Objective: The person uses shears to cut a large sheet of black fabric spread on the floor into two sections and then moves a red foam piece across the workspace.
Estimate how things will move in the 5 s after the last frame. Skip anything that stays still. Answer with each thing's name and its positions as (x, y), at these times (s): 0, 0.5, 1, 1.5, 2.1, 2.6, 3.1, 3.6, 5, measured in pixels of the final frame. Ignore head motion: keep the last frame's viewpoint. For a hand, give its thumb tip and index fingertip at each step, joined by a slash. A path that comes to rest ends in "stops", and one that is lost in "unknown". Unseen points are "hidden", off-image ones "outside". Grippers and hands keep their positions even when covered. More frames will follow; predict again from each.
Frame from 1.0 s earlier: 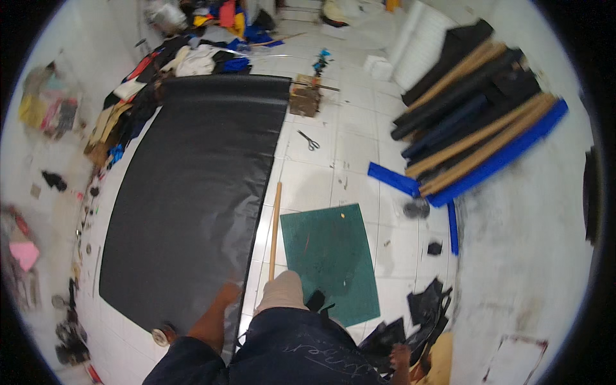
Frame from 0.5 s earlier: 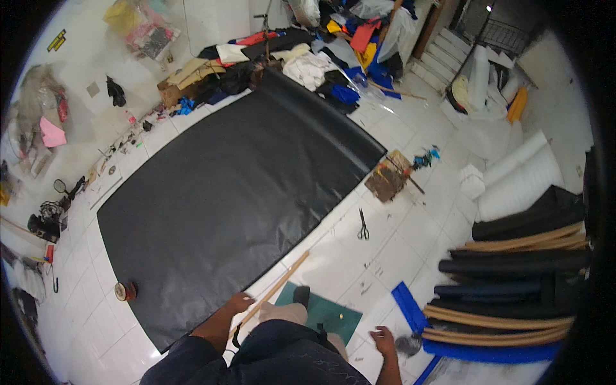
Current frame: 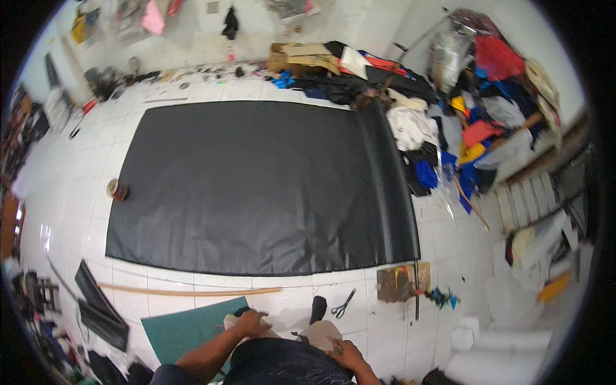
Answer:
large black fabric sheet: (260, 185) (260, 185) (260, 185) (286, 211) (305, 200) (288, 196) (294, 202) (276, 204) (254, 222)
left hand: (270, 326)/(266, 315) outside (228, 285)/(221, 280) (224, 272)/(212, 267) (221, 274)/(208, 267) (219, 277)/(205, 271) (226, 277)/(215, 272) stops
right hand: (325, 350)/(331, 342) (360, 376)/(354, 377) (333, 276)/(334, 270) (329, 273)/(328, 272) (325, 273)/(326, 271) (351, 257)/(357, 266) (327, 249)/(328, 253) (340, 254)/(343, 255) (347, 262)/(355, 259)

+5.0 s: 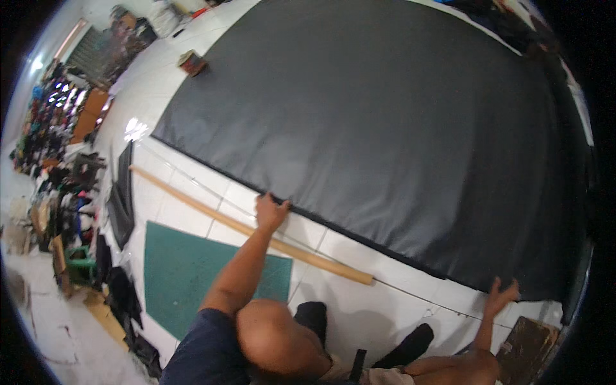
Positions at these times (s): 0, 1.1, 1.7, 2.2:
large black fabric sheet: (375, 120) (397, 85) stops
long cardboard tube: (236, 226) (232, 214) (330, 156) (378, 83)
left hand: (285, 204)/(264, 195) (244, 209)/(235, 215) (301, 199)/(278, 183) (299, 205)/(276, 188)
right hand: (498, 277)/(510, 276) (410, 268)/(421, 243) (432, 252)/(436, 233) (453, 205)/(459, 190)

